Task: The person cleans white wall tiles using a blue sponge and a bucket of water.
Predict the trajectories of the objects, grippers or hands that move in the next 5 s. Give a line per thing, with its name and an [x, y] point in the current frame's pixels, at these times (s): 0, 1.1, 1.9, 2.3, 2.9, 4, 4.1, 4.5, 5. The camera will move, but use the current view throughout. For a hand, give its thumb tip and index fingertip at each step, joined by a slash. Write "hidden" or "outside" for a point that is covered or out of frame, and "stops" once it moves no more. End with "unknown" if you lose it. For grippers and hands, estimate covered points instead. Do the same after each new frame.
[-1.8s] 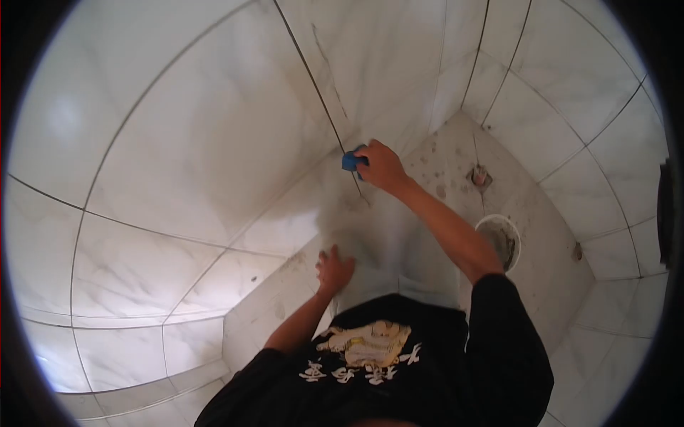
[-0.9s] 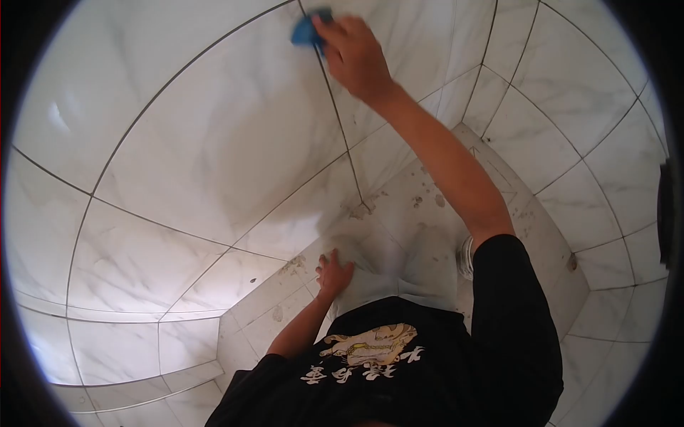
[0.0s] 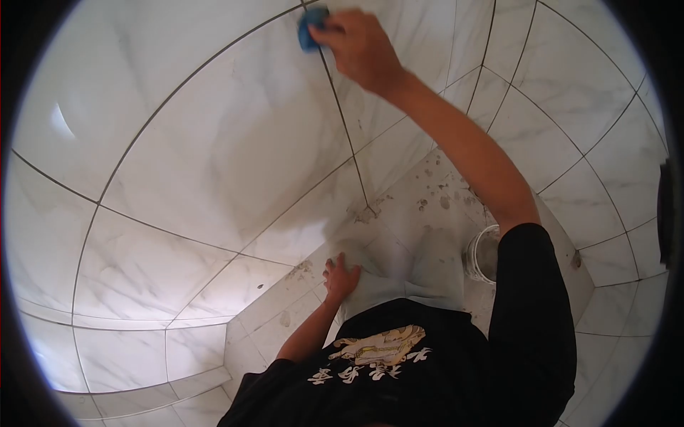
blue sponge: [312, 29] [376, 65] [348, 41] [446, 151] [459, 91] [455, 89] [422, 107] [450, 97] [423, 108]
left hand: [359, 268]/[341, 253] [358, 267]/[341, 253] [361, 267]/[343, 252] [364, 262]/[341, 247] [366, 252]/[341, 239] unknown
right hand: [337, 43]/[317, 39] [375, 75]/[385, 50] [361, 67]/[360, 50] [451, 148]/[446, 145] [467, 90]/[467, 90] [451, 97]/[460, 92] [425, 117]/[429, 109] [450, 97]/[453, 95] [423, 114]/[426, 114]

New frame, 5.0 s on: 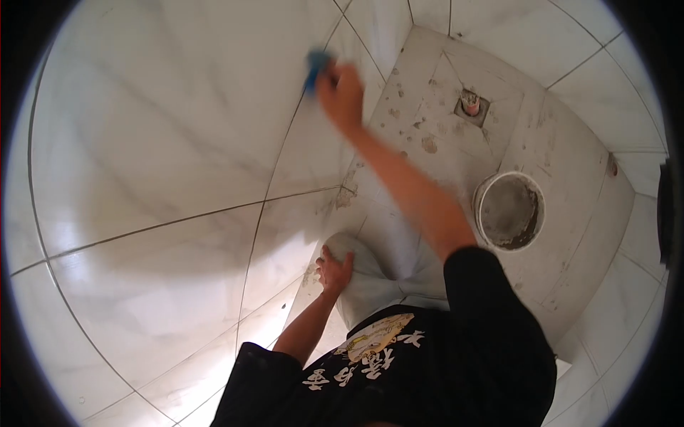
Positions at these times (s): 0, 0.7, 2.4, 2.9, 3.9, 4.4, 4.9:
blue sponge: [318, 72] [271, 225] hidden hidden outside [336, 11] hidden
right hand: [322, 80]/[328, 76] [283, 214]/[283, 201] unknown

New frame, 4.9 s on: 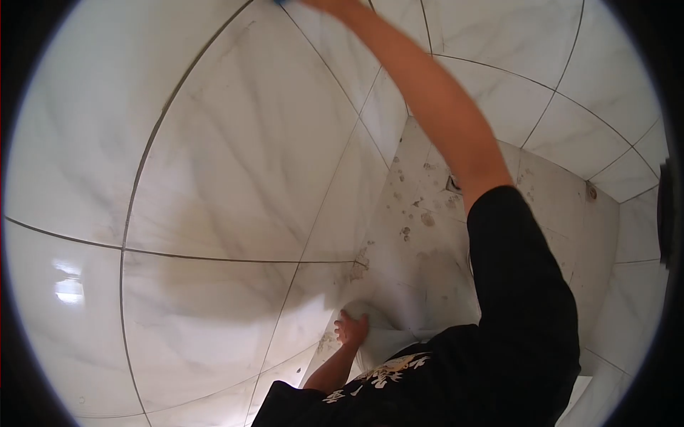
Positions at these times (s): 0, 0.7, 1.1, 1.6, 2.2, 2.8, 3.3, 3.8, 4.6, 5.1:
blue sponge: [280, 2] outside outside [170, 114] [185, 74] [178, 121] [141, 304] [194, 110] [557, 252] [533, 257]
white plastic bucket: [476, 268] [476, 268] [476, 268] [476, 268] [476, 268] [476, 268] [476, 268] [476, 268] [476, 268] [497, 261]
left hand: [367, 317]/[341, 312] [365, 318]/[340, 314] [364, 319]/[340, 315] [363, 319]/[339, 314] [363, 318]/[339, 313] [360, 322]/[338, 315] [357, 357]/[347, 354] [376, 359]/[356, 351] unknown
right hand: outside [249, 0]/outside outside [197, 114]/[176, 120] [211, 67]/[183, 77] [203, 115]/[177, 100] [164, 298]/[140, 293] [212, 120]/[210, 115] [545, 257]/[559, 246] [520, 266]/[527, 258]

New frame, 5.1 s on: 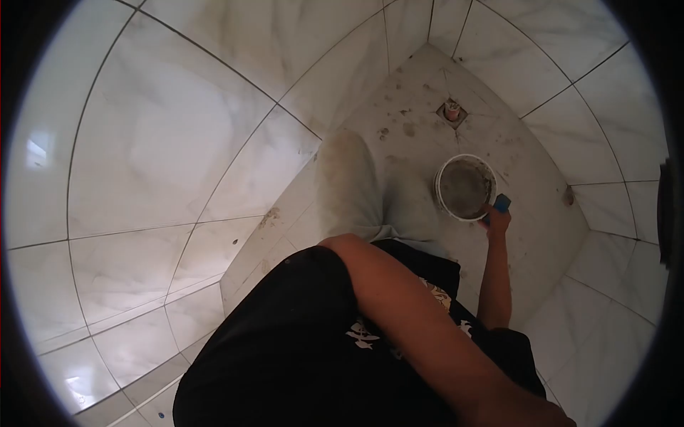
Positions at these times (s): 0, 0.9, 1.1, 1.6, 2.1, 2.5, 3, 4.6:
blue sponge: [500, 205] [523, 247] [527, 252] [510, 206] [523, 206] [534, 206] [549, 207] hidden
white plastic bucket: [466, 187] [505, 210] [520, 215] stops
right hand: [485, 205]/[493, 204] [515, 237]/[520, 241] [520, 241]/[522, 244] [507, 207]/[518, 204] [517, 207]/[521, 213] [527, 212]/[530, 217] [541, 201]/[552, 205] unknown

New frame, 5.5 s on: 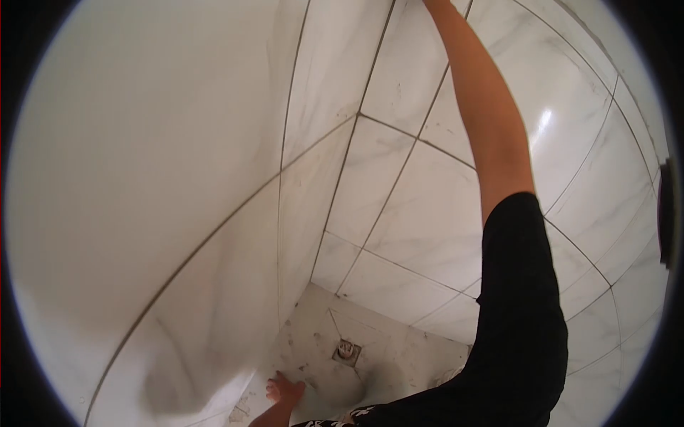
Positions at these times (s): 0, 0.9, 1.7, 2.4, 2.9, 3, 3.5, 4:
blue sponge: hidden [340, 237] [335, 198] [355, 306] [377, 117] [375, 113] [364, 110] [355, 131]
left hand: [303, 385]/[276, 374] [303, 384]/[277, 373] [303, 383]/[278, 371] [305, 384]/[278, 372] [297, 387]/[273, 375] [287, 390]/[265, 379] outside outside/[237, 426]
right hand: outside [347, 229]/[344, 227] [336, 211]/[336, 206] [373, 308]/[359, 302] [380, 123]/[392, 109] [383, 118]/[390, 108] [359, 119]/[374, 107] [365, 154]/[371, 132]

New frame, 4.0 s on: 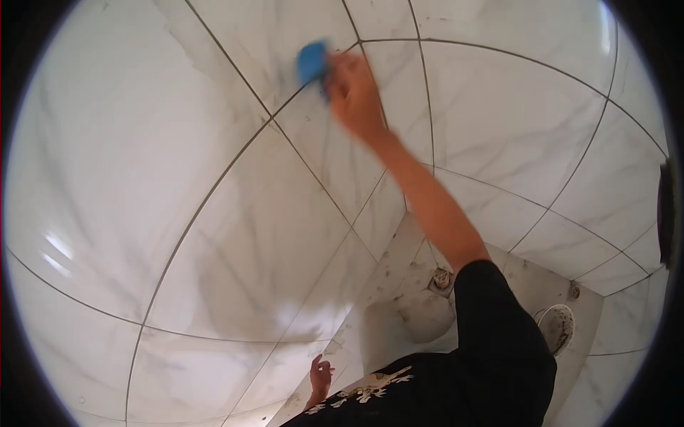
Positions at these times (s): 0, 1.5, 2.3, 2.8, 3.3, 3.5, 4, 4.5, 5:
blue sponge: [314, 64] [329, 84] [372, 71] [384, 126] [391, 148] [393, 156] [386, 164] [362, 196] [367, 184]
left hand: [326, 363]/[321, 356] [334, 380]/[329, 374] [342, 360]/[341, 356] [393, 310]/[371, 300] [391, 309]/[373, 301] stops
right hand: [335, 76]/[329, 57] [336, 101]/[336, 81] [373, 72]/[372, 56] [389, 135]/[386, 120] [366, 83]/[369, 69] [395, 166]/[394, 158] [388, 176]/[391, 164] [373, 207]/[369, 195] [369, 194]/[371, 183]

